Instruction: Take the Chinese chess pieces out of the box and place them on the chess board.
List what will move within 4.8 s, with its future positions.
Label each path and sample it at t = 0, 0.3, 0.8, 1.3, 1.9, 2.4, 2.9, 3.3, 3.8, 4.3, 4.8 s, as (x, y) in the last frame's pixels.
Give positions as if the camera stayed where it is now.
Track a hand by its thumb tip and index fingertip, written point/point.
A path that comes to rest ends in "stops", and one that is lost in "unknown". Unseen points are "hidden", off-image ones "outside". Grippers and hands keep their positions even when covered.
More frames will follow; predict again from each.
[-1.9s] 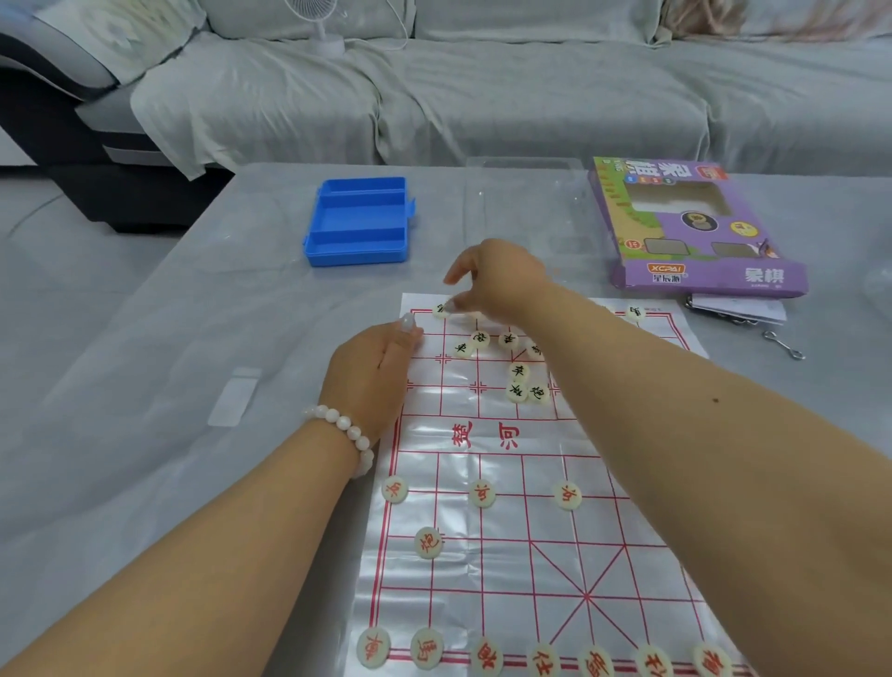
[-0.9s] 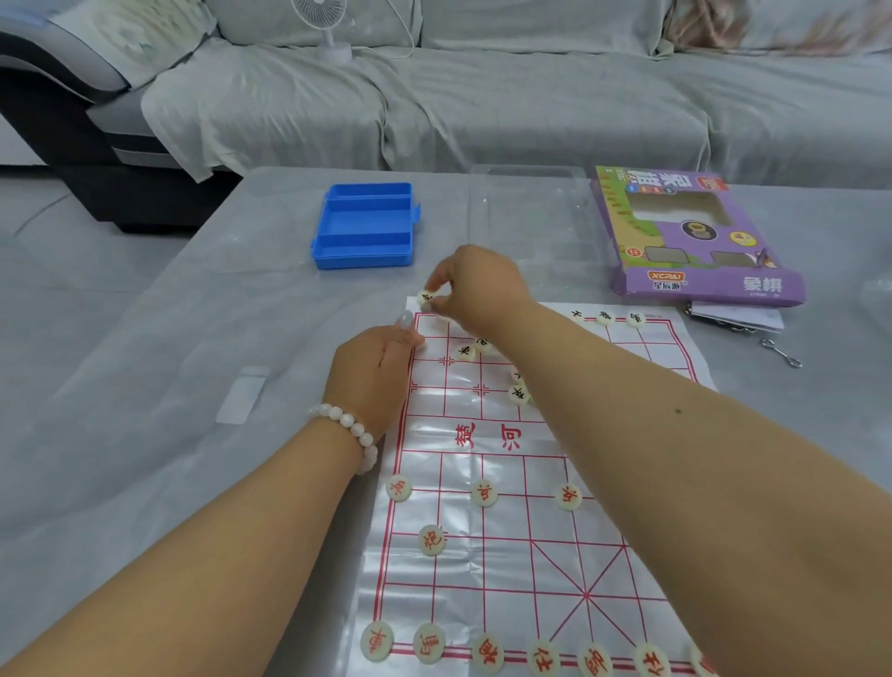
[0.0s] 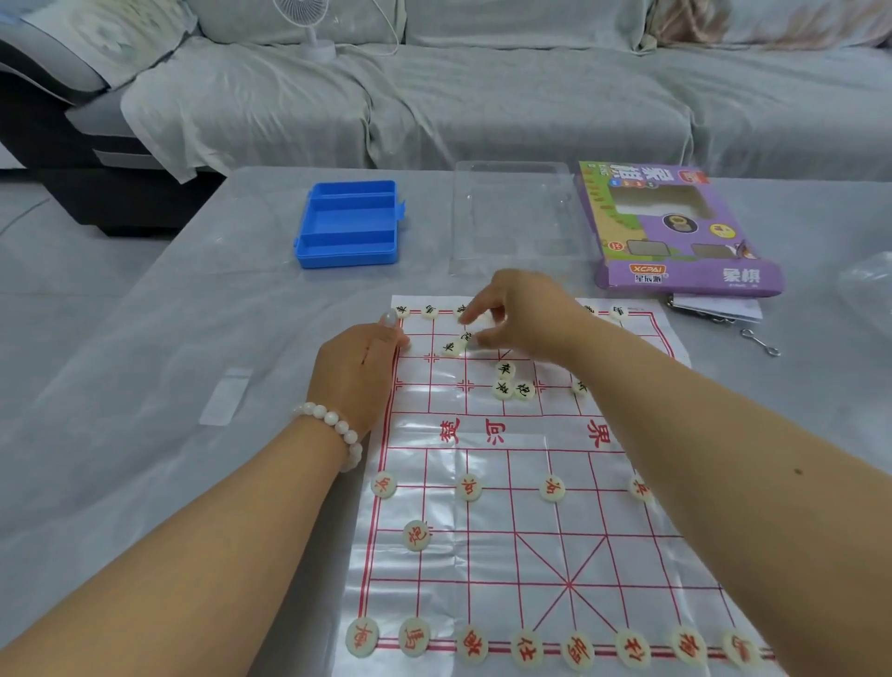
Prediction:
round chess piece, black chariot: (450, 349) (449, 349) (661, 317) (653, 313) stops
round chess piece, black soldier: hidden hidden (554, 343) (554, 343) (557, 341) (681, 368) (677, 386) stops
round chess piece, black soldier: (580, 385) (580, 385) (580, 385) (580, 385) (580, 385) (580, 385) (580, 385) (582, 385) (609, 384) stops
round chess piece, black cannon: (524, 391) (524, 391) (524, 391) (524, 391) (524, 391) (524, 391) (524, 391) (524, 391) (524, 391) (524, 391) (620, 345)
right hand: (465, 340)/(460, 316) (440, 351)/(443, 330) (653, 319)/(667, 311) (647, 310)/(663, 302) (548, 344)/(552, 326) (677, 377)/(677, 360) (665, 388)/(660, 359) (576, 391)/(572, 366) (601, 388)/(596, 365) (524, 398)/(524, 366) (609, 348)/(617, 332)

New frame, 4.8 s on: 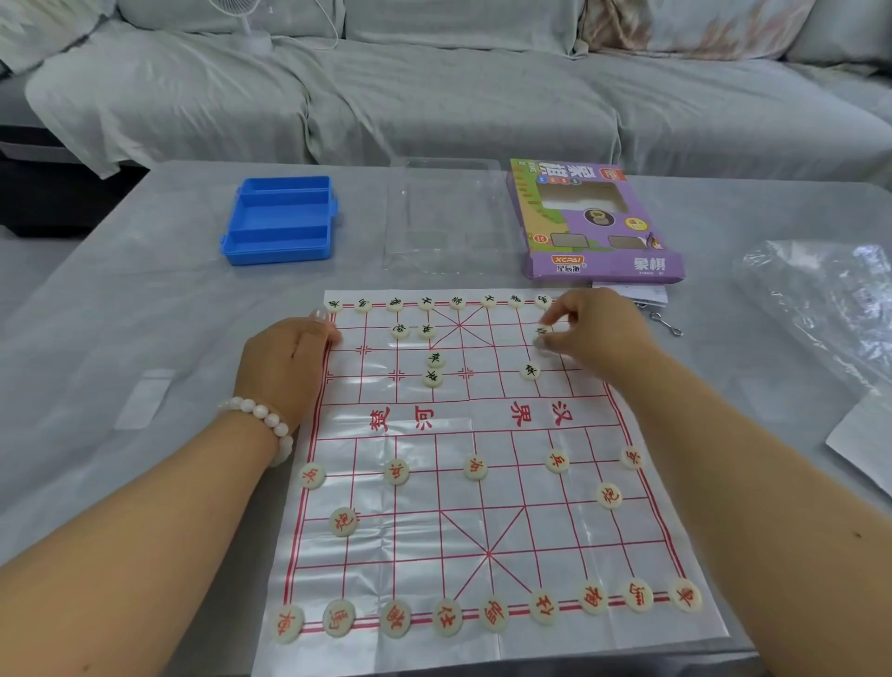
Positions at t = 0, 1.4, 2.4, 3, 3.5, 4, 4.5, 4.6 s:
round chess piece, black soldier: (435, 359) (464, 369) stops
round chess piece, black soldier: (426, 331) (426, 331) (426, 331) (342, 358) (329, 374) stops
round chess piece, black cannon: (400, 331) (400, 331) (400, 331) (400, 331) (400, 331) (371, 337) (360, 349) (359, 350)
left hand: (311, 309)/(333, 329) (311, 309)/(333, 328) (309, 307)/(333, 326) (275, 296)/(317, 307) (279, 297)/(321, 312) stops
right hand: (532, 335)/(540, 319) (450, 378)/(440, 347) (434, 337)/(436, 311) (331, 362)/(334, 342) (394, 316)/(399, 294) (365, 344)/(369, 324) (350, 354)/(353, 335) (349, 354)/(354, 333)

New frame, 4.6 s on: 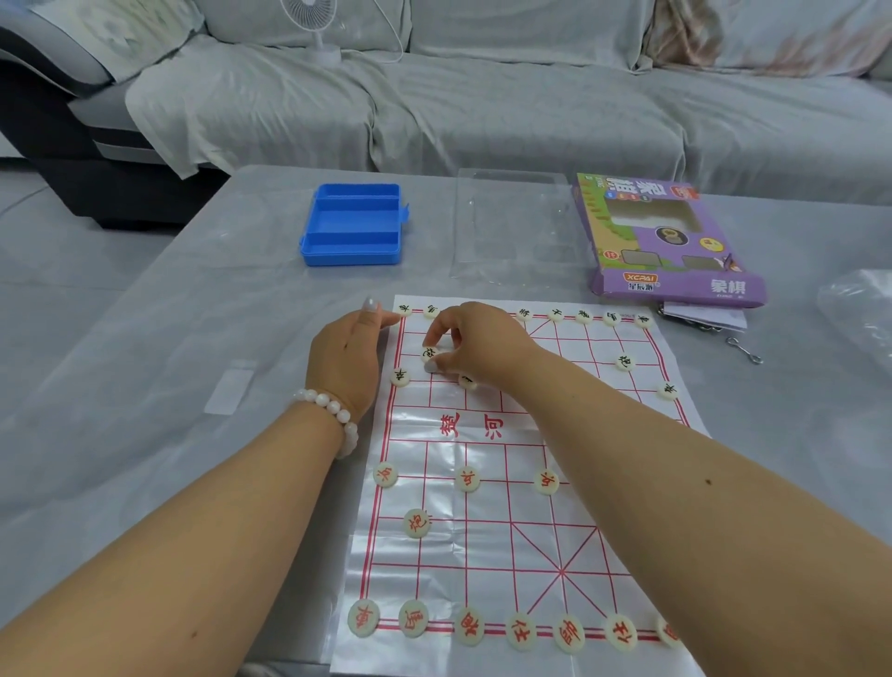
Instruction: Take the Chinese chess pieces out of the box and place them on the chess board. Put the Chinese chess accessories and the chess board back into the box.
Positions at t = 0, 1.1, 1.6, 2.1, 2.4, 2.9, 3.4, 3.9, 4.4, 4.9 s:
blue plastic case with clear lid: (354, 223) (354, 223) (371, 196) (440, 213) (469, 224) (497, 226) (514, 211) (560, 215) (562, 231) (557, 230)
folded white paper leaflet: (704, 315) (704, 315) (704, 315) (704, 315) (704, 315) (704, 315) (704, 315) (691, 313) (678, 310) (674, 303)
left hand: (363, 301)/(393, 315) (321, 240)/(331, 251) (335, 237)/(341, 240) (270, 192)/(323, 223) (332, 151)/(391, 157) (473, 248)/(467, 230) (481, 234)/(482, 195) (540, 236)/(526, 198) (547, 253)/(543, 223) (541, 257)/(535, 224)
right hand: (418, 358)/(422, 338) (445, 269)/(450, 277) (418, 193)/(437, 213) (492, 214)/(487, 208) (537, 208)/(520, 208) (594, 188)/(547, 207) (588, 168)/(555, 185) (667, 213)/(645, 233) (689, 310)/(700, 297) (708, 301)/(693, 303)

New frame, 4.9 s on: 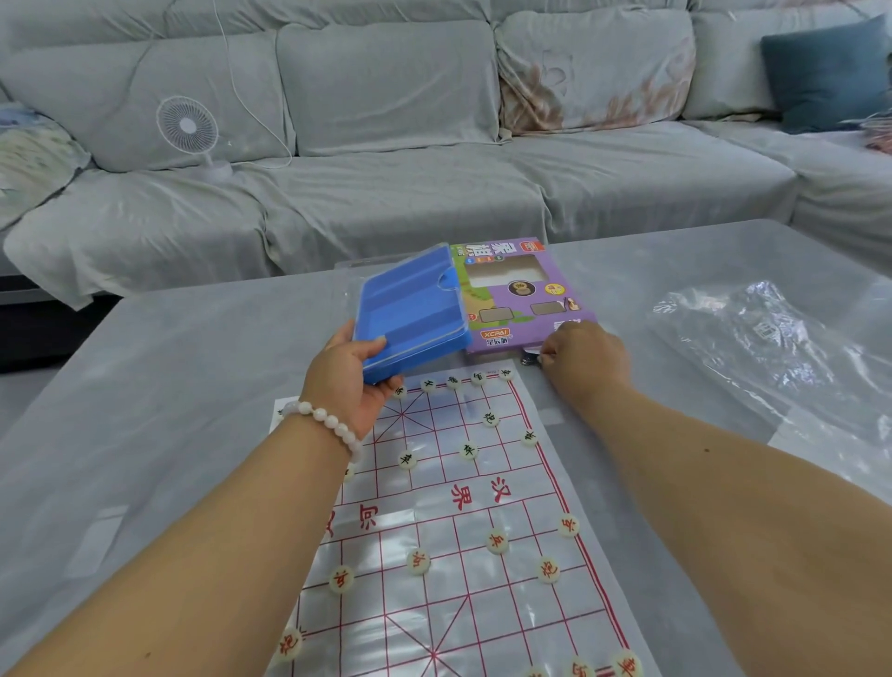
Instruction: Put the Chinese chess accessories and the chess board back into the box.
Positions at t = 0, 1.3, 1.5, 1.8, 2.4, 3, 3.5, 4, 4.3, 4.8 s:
blue plastic case with clear lid: (411, 311) (381, 293) (389, 292) (391, 291) (359, 306) (362, 303) (362, 305) (384, 295) (381, 293) (394, 291)
clear plastic tray: (379, 304) (379, 304) (379, 304) (387, 308) (358, 314) (375, 316) (374, 316) (390, 308) (384, 307) (400, 306)
metal ring puzzle: (561, 365) (561, 365) (561, 365) (561, 365) (561, 365) (561, 365) (562, 368) (459, 355) (398, 347) (406, 342)
left hand: (386, 345)/(380, 315) (354, 286)/(359, 293) (373, 291)/(350, 303) (361, 326)/(354, 311) (332, 316)/(324, 327) (341, 323)/(343, 329) (346, 325)/(347, 334) (361, 322)/(364, 330) (363, 324)/(372, 330) (368, 319)/(374, 321)
right hand: (553, 346)/(547, 348) (419, 278)/(417, 290) (423, 294)/(428, 288) (415, 306)/(427, 297) (434, 292)/(424, 289) (564, 377)/(575, 360) (569, 365)/(565, 362) (431, 291)/(439, 286) (413, 310)/(410, 301) (578, 380)/(602, 375)

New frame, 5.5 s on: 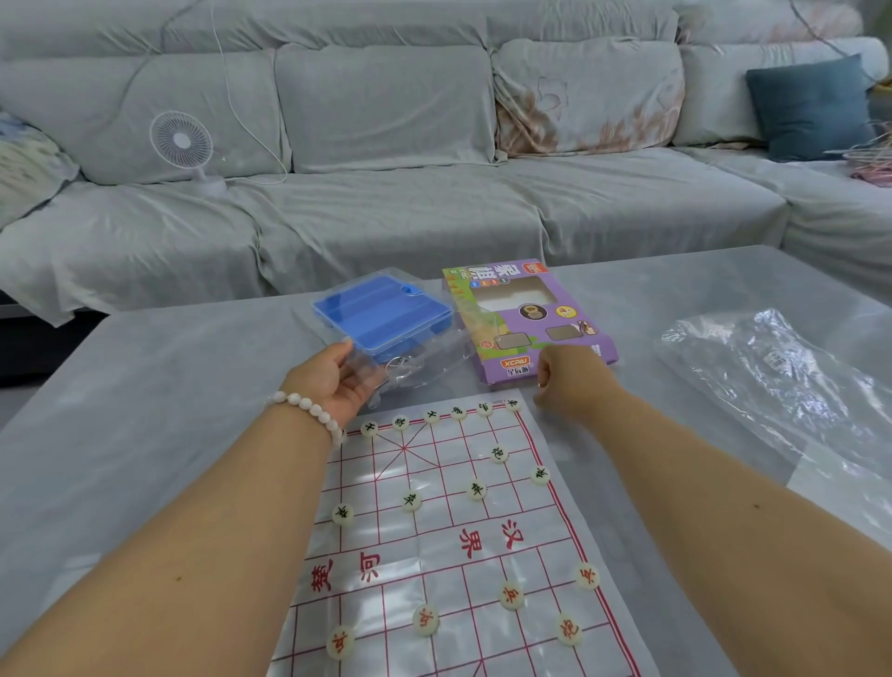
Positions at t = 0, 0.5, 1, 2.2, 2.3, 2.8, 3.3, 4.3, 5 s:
blue plastic case with clear lid: (383, 314) (390, 304) (457, 274) (598, 244) (585, 245) (526, 271) (464, 330) (480, 327) (466, 326)
clear plastic tray: (393, 334) (399, 326) (468, 293) (610, 263) (597, 264) (542, 288) (483, 341) (501, 339) (488, 342)
purple cardboard chess box: (525, 318) (525, 318) (525, 318) (513, 311) (499, 312) (377, 299) (356, 284) stops
metal ring puzzle: (400, 367) (401, 366) (482, 334) (615, 303) (602, 303) (580, 332) (549, 372) (572, 371) (530, 379)
metal key-shaped puzzle: (541, 389) hidden hidden (691, 276) (677, 275) (625, 297) (572, 320) (590, 317) (574, 321)
left hand: (360, 342)/(367, 345) (368, 338)/(376, 339) (439, 308)/(443, 313) (505, 337)/(507, 322) (480, 335)/(485, 315) (364, 307)/(364, 297) (339, 291)/(333, 278) (351, 337)/(363, 315) (349, 368)/(374, 296)
right hand: (545, 389)/(545, 383) (473, 323)/(460, 322) (513, 283)/(512, 305) (637, 282)/(641, 274) (622, 281)/(628, 275) (592, 305)/(591, 294) (552, 340)/(549, 332) (572, 336)/(563, 324) (540, 344)/(544, 335)

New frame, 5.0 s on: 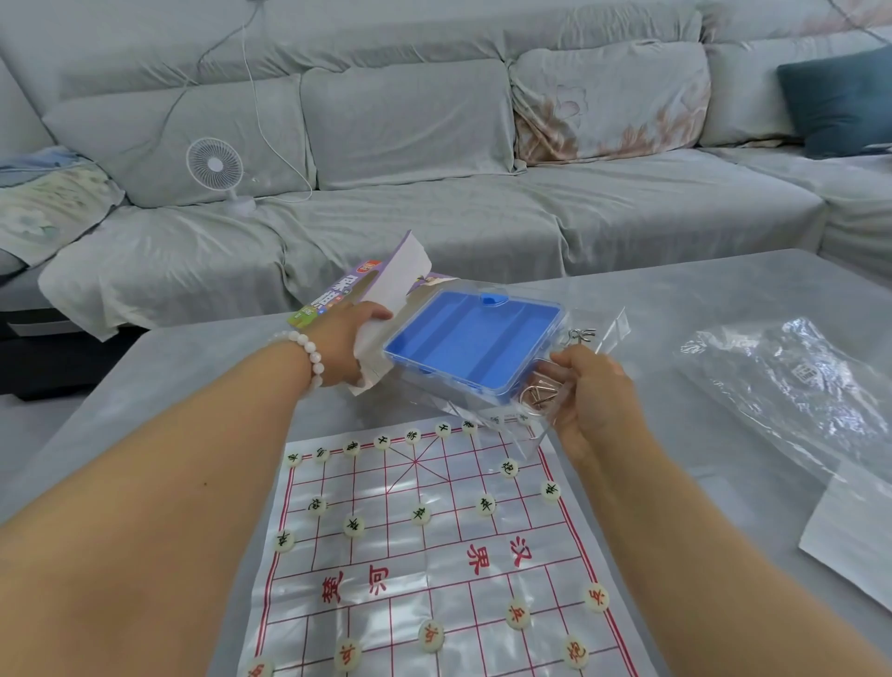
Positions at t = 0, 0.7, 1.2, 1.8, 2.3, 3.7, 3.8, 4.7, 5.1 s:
blue plastic case with clear lid: (474, 342) (457, 344) (451, 348) (431, 337) (426, 342) hidden hidden hidden hidden
clear plastic tray: (496, 357) (478, 358) (469, 361) (448, 348) (443, 348) hidden hidden hidden hidden
purple cardboard chess box: (371, 307) (375, 319) (380, 330) (425, 328) (424, 332) (412, 311) (409, 311) (393, 306) (391, 306)
metal ring puzzle: (538, 395) (505, 392) (511, 387) hidden hidden hidden hidden hidden hidden
metal key-shaped puzzle: (581, 336) (555, 343) hidden hidden hidden hidden hidden hidden hidden
left hand: (362, 382)/(387, 312) (367, 379)/(403, 326) (359, 328)/(401, 330) (386, 310)/(426, 307) (378, 320)/(418, 265) (358, 336)/(354, 306) (355, 339)/(351, 304) (352, 326)/(344, 300) (343, 319)/(338, 296)
right hand: (547, 360)/(552, 350) (512, 358)/(519, 350) (520, 355)/(511, 351) (462, 346)/(463, 352) (488, 347)/(514, 312) (490, 310)/(475, 279) (481, 312)/(469, 278) (464, 305)/(464, 267) (462, 308)/(466, 281)

